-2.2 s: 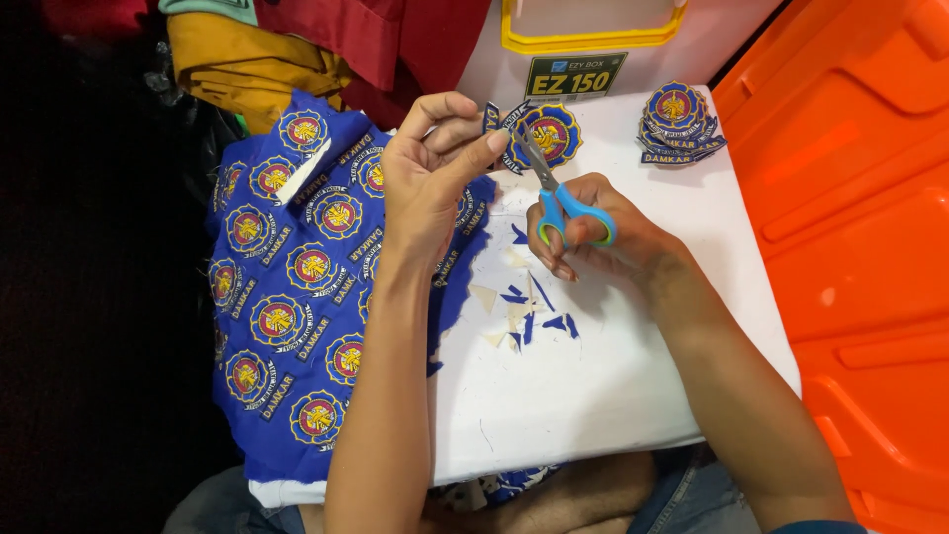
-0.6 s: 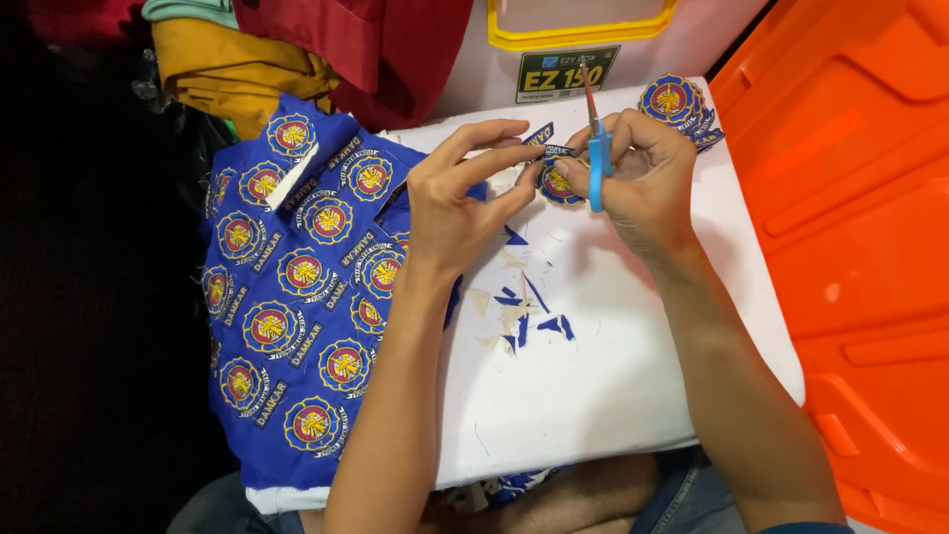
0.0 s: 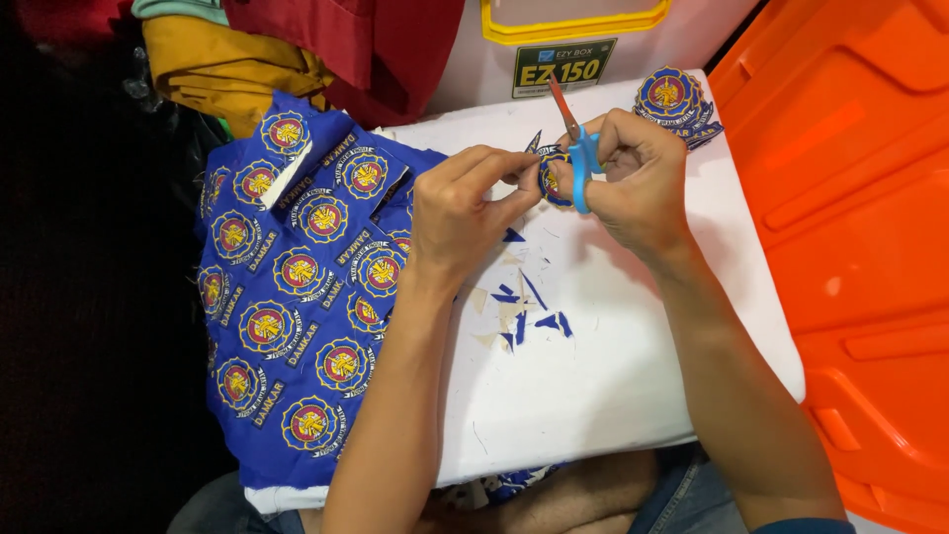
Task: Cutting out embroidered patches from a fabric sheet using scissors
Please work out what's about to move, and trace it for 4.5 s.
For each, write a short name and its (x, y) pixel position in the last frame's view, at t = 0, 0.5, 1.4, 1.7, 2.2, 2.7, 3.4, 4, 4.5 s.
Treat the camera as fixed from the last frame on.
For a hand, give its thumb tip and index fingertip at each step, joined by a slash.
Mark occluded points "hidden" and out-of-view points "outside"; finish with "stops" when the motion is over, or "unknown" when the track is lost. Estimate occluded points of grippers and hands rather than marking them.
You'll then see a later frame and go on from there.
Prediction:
blue-handled scissors: (580, 144) (591, 141) (584, 226) (584, 222) (586, 217) (609, 214) (638, 177) (597, 220) (596, 219)
embroidered DAMKAR patch: (553, 171) (557, 173) (565, 188) (565, 186) (564, 181) (564, 184) (591, 193) (574, 185) (572, 185)
left hand: (537, 166)/(537, 160) (537, 167)/(531, 163) (553, 169)/(547, 167) (552, 165)/(548, 165) (547, 152)/(549, 159) (545, 156)/(547, 163) (578, 178)/(569, 171) (556, 160)/(554, 163) (554, 160)/(555, 165)
right hand: (543, 165)/(601, 175) (553, 162)/(598, 171) (585, 228)/(579, 289) (587, 223)/(581, 286) (584, 216)/(584, 281) (594, 234)/(603, 276) (586, 201)/(620, 229) (590, 234)/(605, 288) (594, 231)/(604, 290)

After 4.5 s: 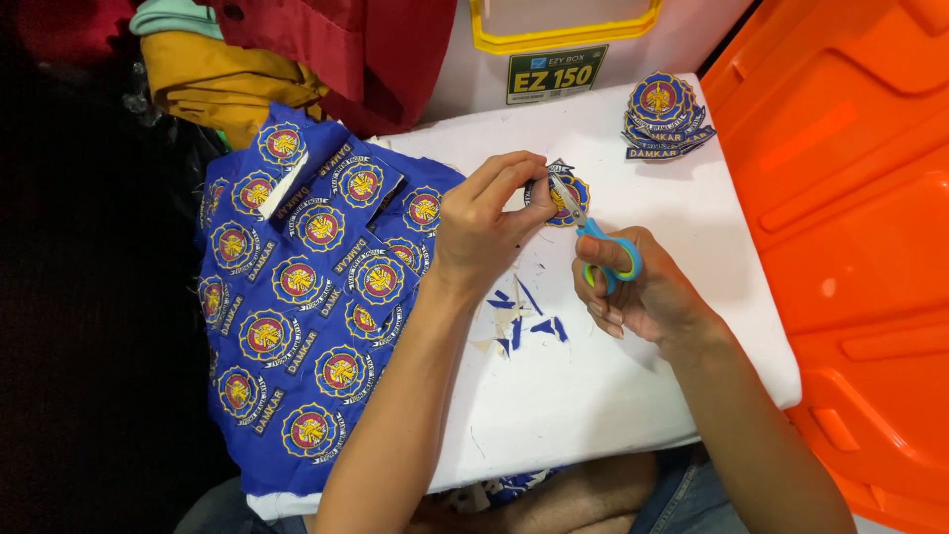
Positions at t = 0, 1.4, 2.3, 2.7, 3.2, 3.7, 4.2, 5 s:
blue-handled scissors: (586, 227) (588, 227) (586, 227) (586, 226) (587, 227) (586, 226) (588, 225) (637, 177)
embroidered DAMKAR patch: (560, 194) (560, 194) (558, 195) (558, 194) (561, 196) (562, 195) (558, 197) (589, 211)
left hand: (542, 169)/(542, 174) (540, 168)/(545, 174) (543, 169)/(545, 176) (543, 168)/(545, 176) (544, 168)/(545, 176) (544, 170)/(547, 175) (544, 170)/(548, 176) (572, 199)/(567, 189)
right hand: (584, 239)/(595, 297) (588, 235)/(596, 295) (581, 238)/(595, 297) (586, 237)/(597, 295) (583, 239)/(595, 295) (584, 235)/(593, 292) (585, 237)/(602, 290) (585, 198)/(631, 226)

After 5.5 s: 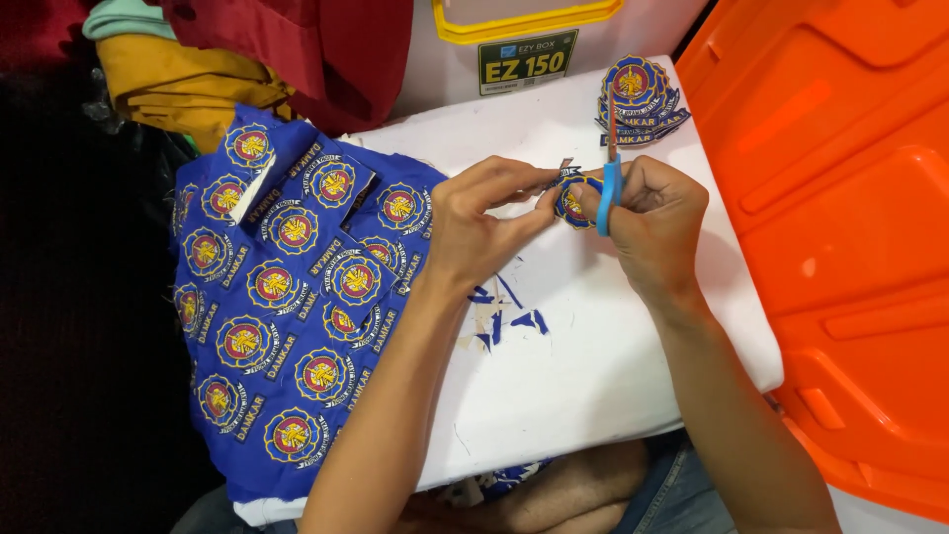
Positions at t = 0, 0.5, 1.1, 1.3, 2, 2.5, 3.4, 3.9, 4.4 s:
blue-handled scissors: (612, 166) (605, 172) (613, 166) (625, 164) (565, 234) (569, 226) (604, 181) (616, 178) (625, 174)
embroidered DAMKAR patch: (574, 197) (570, 199) (569, 206) (563, 203) (566, 184) (562, 182) (551, 209) (556, 202) (560, 197)
left hand: (564, 190)/(557, 170) (557, 189)/(550, 182) (551, 198)/(546, 189) (545, 191)/(542, 181) (549, 175)/(539, 164) (537, 168)/(537, 168) (548, 174)/(543, 163) (511, 160)/(489, 148) (527, 194)/(540, 181)
right hand: (568, 188)/(607, 213) (557, 190)/(597, 216) (567, 190)/(605, 211) (571, 187)/(603, 206) (546, 252)/(561, 298) (563, 241)/(571, 293) (558, 210)/(599, 233) (567, 207)/(607, 226) (569, 201)/(606, 223)

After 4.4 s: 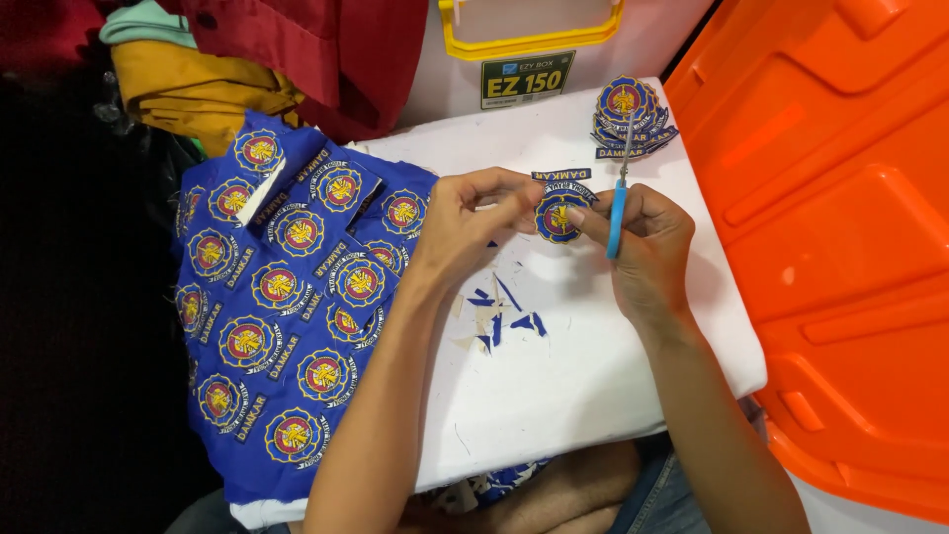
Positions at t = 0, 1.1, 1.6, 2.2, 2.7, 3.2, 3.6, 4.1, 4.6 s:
blue-handled scissors: (621, 187) (570, 248) (568, 247) (576, 242) (575, 242) (635, 206) (630, 196) (618, 203) (640, 189)
embroidered DAMKAR patch: (560, 208) (520, 189) (516, 190) (523, 192) (524, 193) (538, 201) (568, 203) stops
left hand: (529, 204)/(542, 192) (521, 182)/(520, 159) (524, 187)/(521, 161) (523, 190)/(514, 152) (527, 189)/(520, 150) (534, 203)/(516, 167) (567, 201)/(567, 183) (567, 204)/(566, 204) (545, 186)/(537, 170)
right hand: (568, 212)/(603, 232) (571, 285)/(573, 307) (588, 269)/(579, 313) (610, 259)/(590, 312) (614, 252)/(587, 307) (587, 226)/(603, 248) (576, 211)/(618, 233) (573, 211)/(610, 239) (580, 198)/(615, 219)

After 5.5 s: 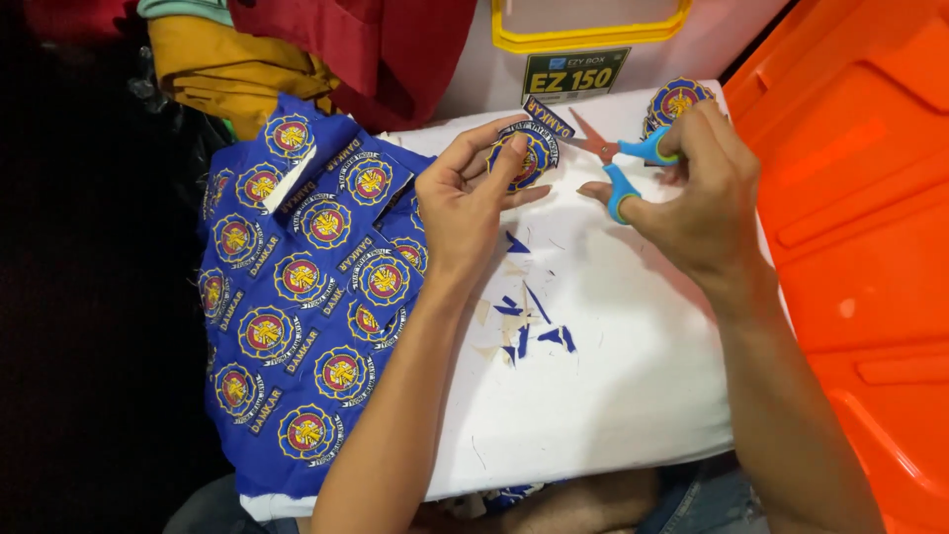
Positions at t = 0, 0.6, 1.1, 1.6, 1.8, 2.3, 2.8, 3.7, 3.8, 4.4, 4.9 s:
blue-handled scissors: (614, 154) (602, 169) (601, 172) (590, 171) (588, 172) (598, 167) (655, 150) (641, 156) (641, 155) (644, 157) (696, 147)
embroidered DAMKAR patch: (525, 148) (531, 148) (533, 154) (528, 150) (525, 153) (526, 155) (572, 178) (573, 173) (573, 172) (569, 179) (561, 165)
left hand: (520, 141)/(521, 119) (533, 152)/(518, 125) (534, 160)/(524, 129) (532, 148)/(520, 124) (531, 150)/(518, 127) (527, 148)/(513, 124) (582, 177)/(560, 139) (575, 186)/(573, 178) (575, 188)/(573, 180) (570, 193)/(567, 182) (564, 174)/(556, 160)
right hand: (580, 183)/(670, 166) (628, 190)/(648, 182) (641, 191)/(650, 188) (620, 203)/(635, 199) (619, 203)/(629, 199) (634, 194)/(642, 198) (603, 173)/(642, 185) (594, 181)/(640, 196) (594, 180)/(640, 196) (598, 180)/(642, 192) (633, 173)/(654, 211)

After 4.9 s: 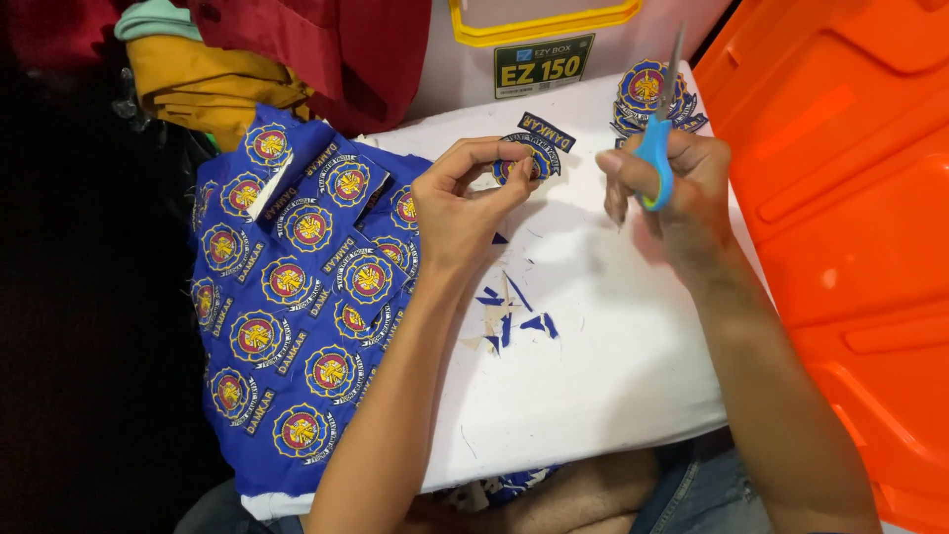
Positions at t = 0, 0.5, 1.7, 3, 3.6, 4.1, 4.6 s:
blue-handled scissors: (658, 128) (564, 217) (561, 204) (619, 142) (610, 151) (603, 157) (610, 150)
embroidered DAMKAR patch: (529, 154) (505, 144) (512, 143) (543, 161) (553, 155) (549, 160) (540, 168)
left hand: (533, 163)/(523, 150) (513, 157)/(499, 143) (516, 159)/(504, 145) (546, 174)/(543, 152) (557, 176)/(550, 158) (539, 163)/(538, 161) (540, 174)/(539, 167)
right hand: (600, 158)/(624, 194) (551, 266)/(582, 278) (550, 248)/(585, 267) (577, 171)/(621, 187) (573, 174)/(624, 187) (569, 177)/(615, 189) (564, 175)/(602, 188)

